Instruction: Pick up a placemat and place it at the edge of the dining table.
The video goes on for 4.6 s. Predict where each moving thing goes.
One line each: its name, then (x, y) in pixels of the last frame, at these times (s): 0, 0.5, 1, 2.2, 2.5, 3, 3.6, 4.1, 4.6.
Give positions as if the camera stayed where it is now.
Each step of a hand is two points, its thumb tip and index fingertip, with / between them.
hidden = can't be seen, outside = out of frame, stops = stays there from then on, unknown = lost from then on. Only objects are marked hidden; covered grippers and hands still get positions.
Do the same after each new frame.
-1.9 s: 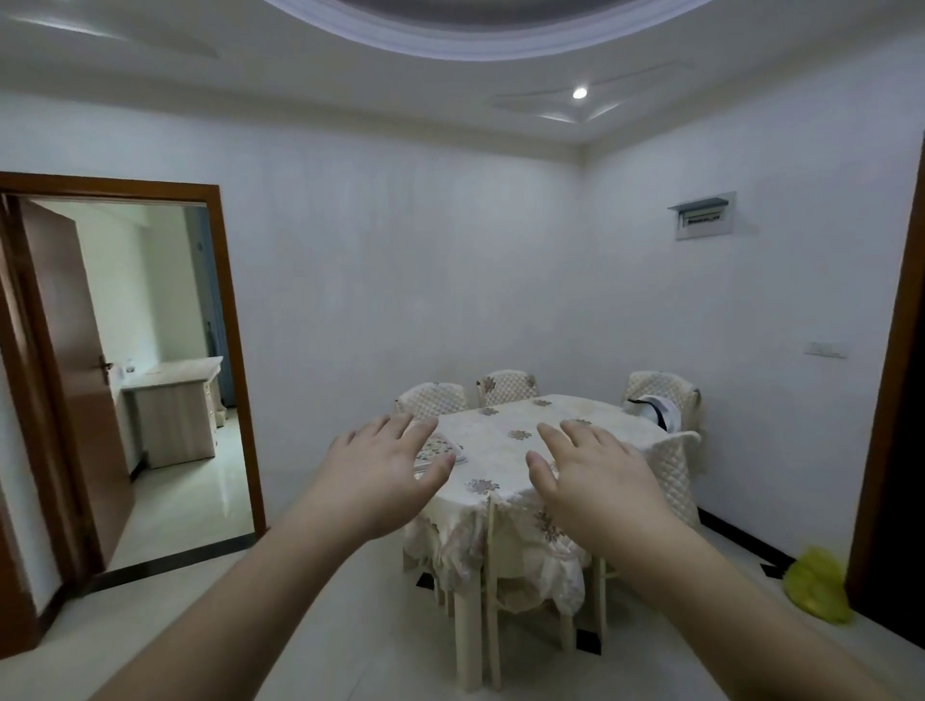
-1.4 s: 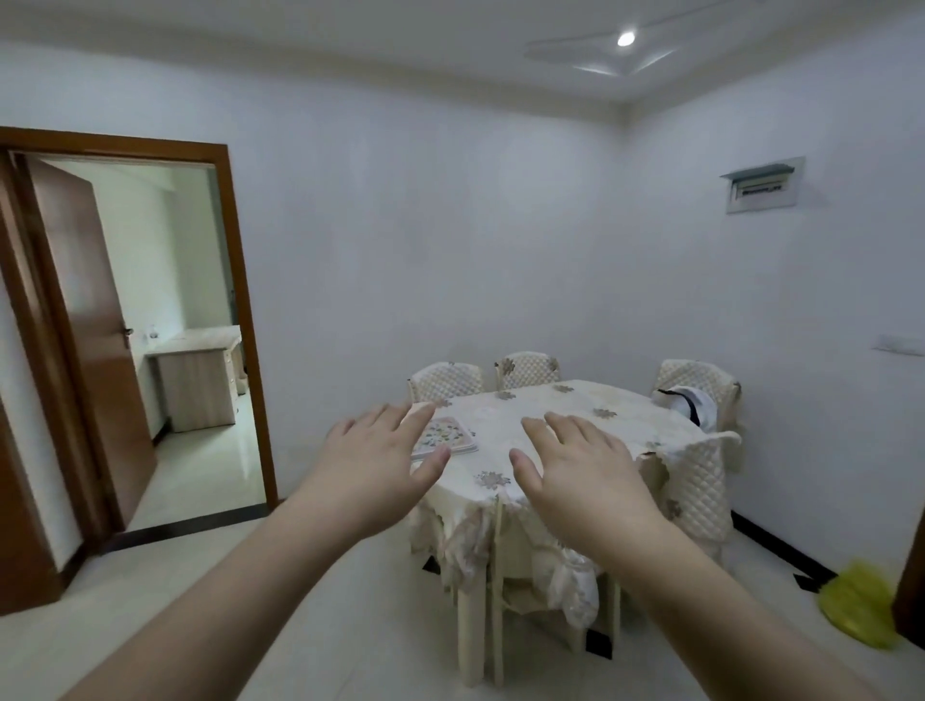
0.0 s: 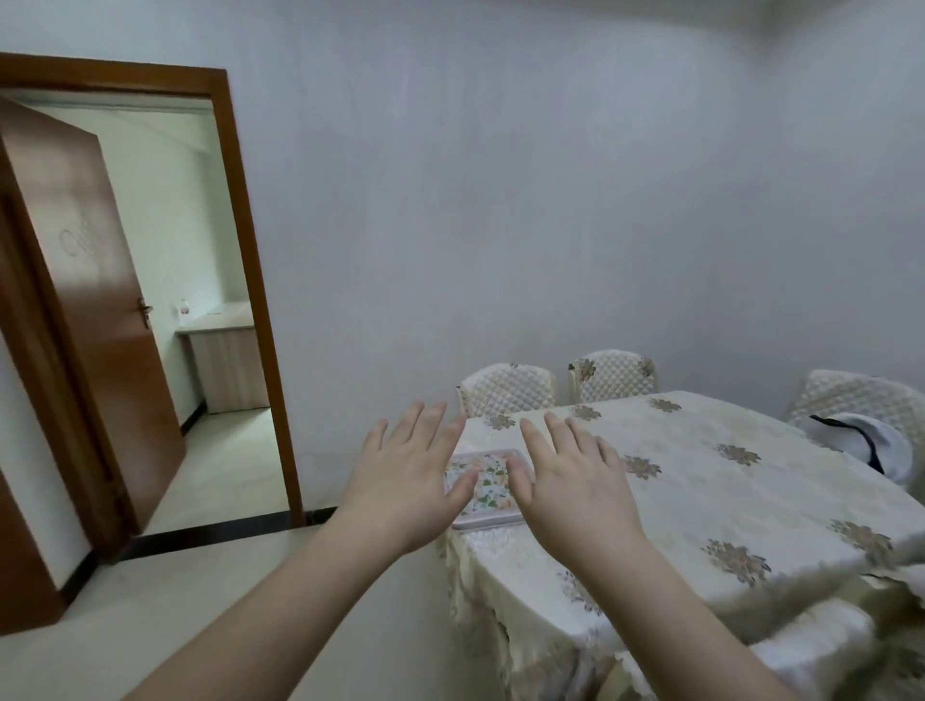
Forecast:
placemat with peach flowers and green leaves: (487, 487) (487, 487) (487, 487) (487, 487) (487, 487) (488, 483) (494, 473) (519, 457) (561, 475)
left hand: (475, 461)/(461, 399) (438, 431)/(430, 394) (430, 434)/(429, 407) (465, 482)/(462, 473) (456, 493)/(452, 482) (458, 492)/(450, 479) (449, 471)/(449, 464) (476, 448)/(480, 438) (521, 441)/(526, 441)
right hand: (511, 454)/(525, 410) (466, 430)/(478, 402) (455, 430)/(467, 406) (506, 477)/(513, 464) (522, 483)/(527, 470) (524, 477)/(533, 470) (535, 465)/(531, 459) (565, 458)/(564, 451) (613, 494)/(617, 488)

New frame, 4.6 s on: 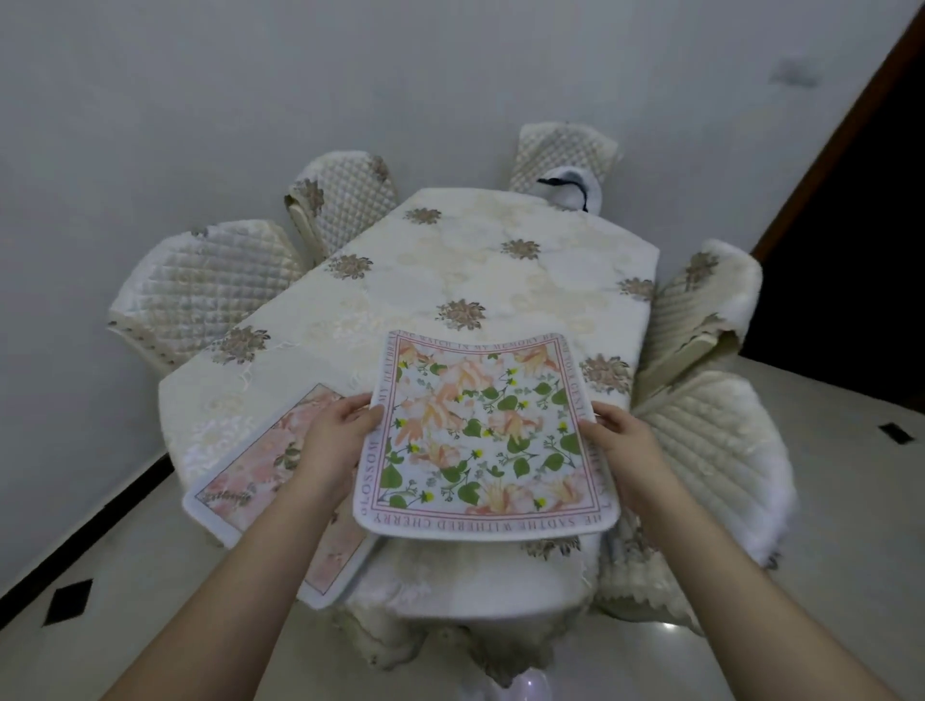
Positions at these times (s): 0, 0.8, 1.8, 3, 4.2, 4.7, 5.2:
placemat with peach flowers and green leaves: (481, 428) (849, 479) (835, 394) (662, 390) (547, 416) (541, 410) (539, 415)
left hand: (381, 408)/(381, 399) (732, 416)/(730, 406) (732, 355)/(731, 349) (609, 434)/(602, 427) (515, 475)/(506, 475) (513, 469)/(503, 470) (518, 468)/(507, 477)
right hand: (577, 421)/(573, 407) outside outside (716, 343)/(705, 336) (577, 363)/(568, 361) (569, 360)/(561, 358) (568, 365)/(561, 364)

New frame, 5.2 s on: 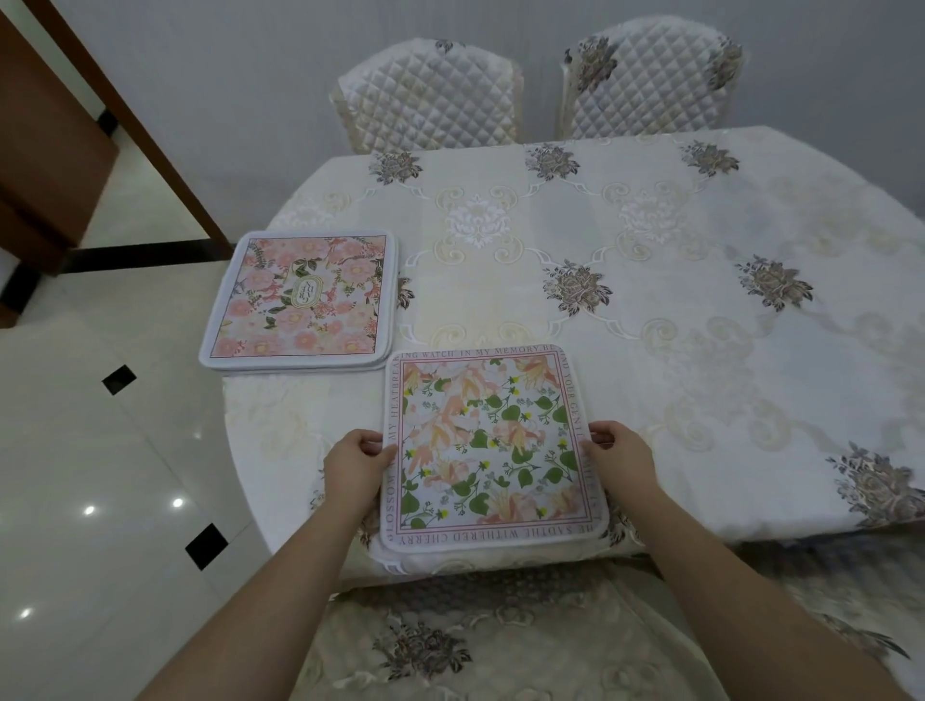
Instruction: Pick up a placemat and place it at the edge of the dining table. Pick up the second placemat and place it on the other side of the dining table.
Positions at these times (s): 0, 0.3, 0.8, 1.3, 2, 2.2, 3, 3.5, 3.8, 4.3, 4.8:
left hand: (394, 446)/(382, 441) (394, 447)/(381, 441) (444, 414)/(436, 382) (463, 386)/(455, 355) (459, 421)/(446, 387) (467, 460)/(455, 422) (452, 508)/(434, 461) (448, 503)/(435, 458) (446, 490)/(432, 445) (372, 525)/(359, 469) (70, 698)/(67, 597)
right hand: (585, 438)/(584, 428) (586, 442)/(586, 431) (526, 411)/(527, 384) (476, 385)/(481, 352) (506, 413)/(518, 379) (489, 452)/(501, 416) (518, 487)/(536, 441) (529, 496)/(539, 450) (529, 473)/(535, 428) (435, 515)/(454, 459) (140, 652)/(168, 561)

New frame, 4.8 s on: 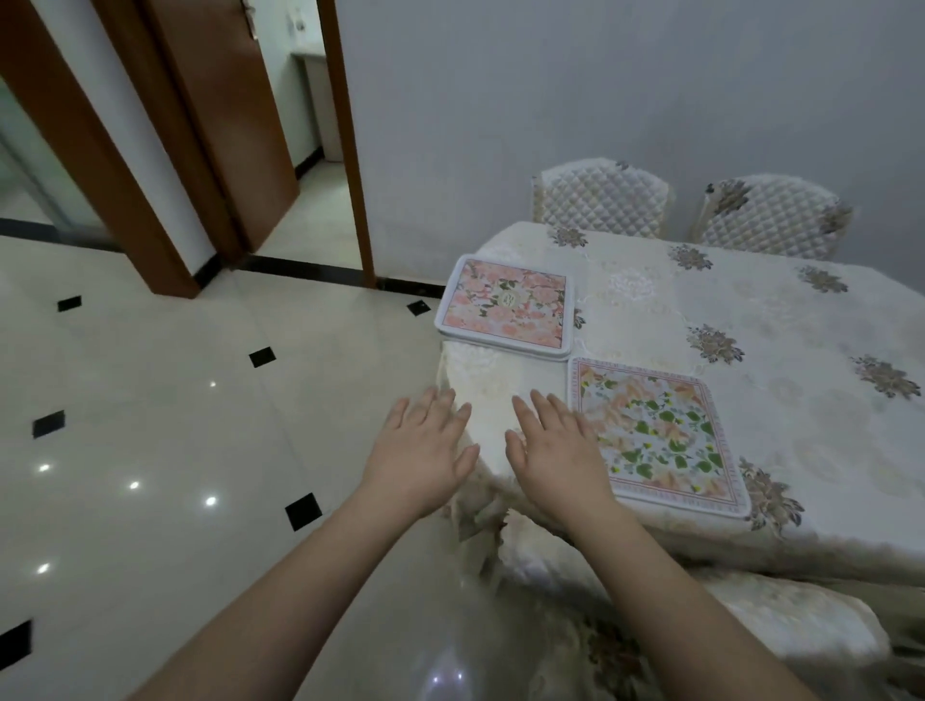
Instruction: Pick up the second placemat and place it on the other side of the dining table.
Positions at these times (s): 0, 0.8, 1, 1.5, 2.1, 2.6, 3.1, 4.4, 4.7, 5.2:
left hand: (473, 441)/(465, 392) (398, 332)/(391, 292) (389, 316)/(386, 280) (357, 271)/(367, 249) (413, 257)/(427, 242) (468, 255)/(484, 246) (490, 264)/(511, 261) (508, 281)/(531, 288) (515, 285)/(538, 294) (537, 298)/(559, 306)
right hand: (512, 428)/(518, 391) (440, 332)/(448, 299) (425, 312)/(434, 282) (385, 276)/(402, 255) (437, 273)/(457, 257) (484, 270)/(503, 261) (492, 279)/(517, 278) (478, 286)/(502, 300) (458, 274)/(489, 293) (450, 280)/(484, 293)

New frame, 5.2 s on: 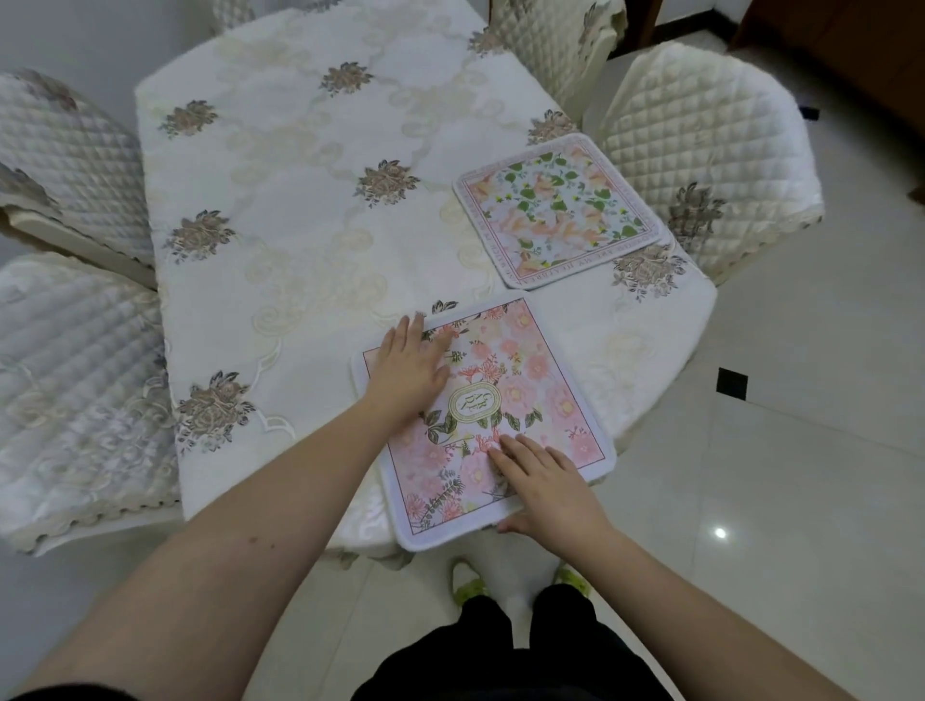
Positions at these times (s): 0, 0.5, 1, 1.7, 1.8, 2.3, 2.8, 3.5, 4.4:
pink floral placemat with white border: (474, 405) (475, 405) (475, 405) (511, 386) (524, 380) (666, 377) outside outside outside
left hand: (446, 362)/(445, 328) (440, 344)/(430, 312) (436, 324)/(426, 316) (425, 326)/(425, 328) (429, 329)/(431, 332) (537, 325)/(537, 316) (769, 379)/(768, 372) (886, 270)/(889, 266) outside
right hand: (491, 524)/(491, 440) (494, 525)/(496, 455) (499, 511)/(522, 479) (611, 432)/(630, 395) (640, 420)/(668, 381) (832, 427)/(829, 401) outside outside outside

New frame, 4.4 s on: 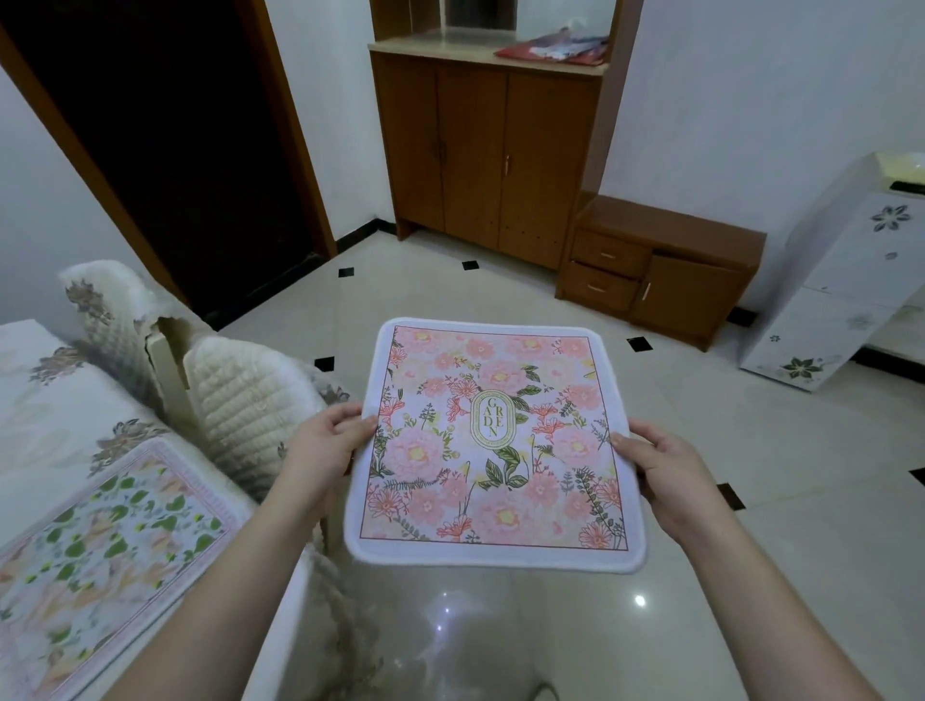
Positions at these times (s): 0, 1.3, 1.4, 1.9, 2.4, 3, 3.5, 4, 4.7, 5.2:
pink floral placemat with white border: (493, 421) (414, 252) (411, 245) (391, 208) (318, 194) (253, 190) (225, 174) (176, 178) (93, 184) (59, 182)
left hand: (374, 418)/(378, 412) (342, 271)/(341, 268) (342, 263)/(342, 261) (334, 223)/(331, 224) (262, 217)/(255, 213) (200, 213)/(193, 210) (179, 193)/(170, 190) (131, 201)/(123, 197) (48, 207)/(39, 205) (20, 199)/(12, 198)
right hand: (610, 437)/(603, 424) (482, 243)/(477, 236) (476, 235)/(471, 228) (446, 198)/(441, 192) (368, 179)/(365, 176) (299, 172)/(295, 169) (266, 159)/(262, 157) (216, 160)/(212, 159) (135, 165)/(129, 164) (95, 167)/(87, 166)

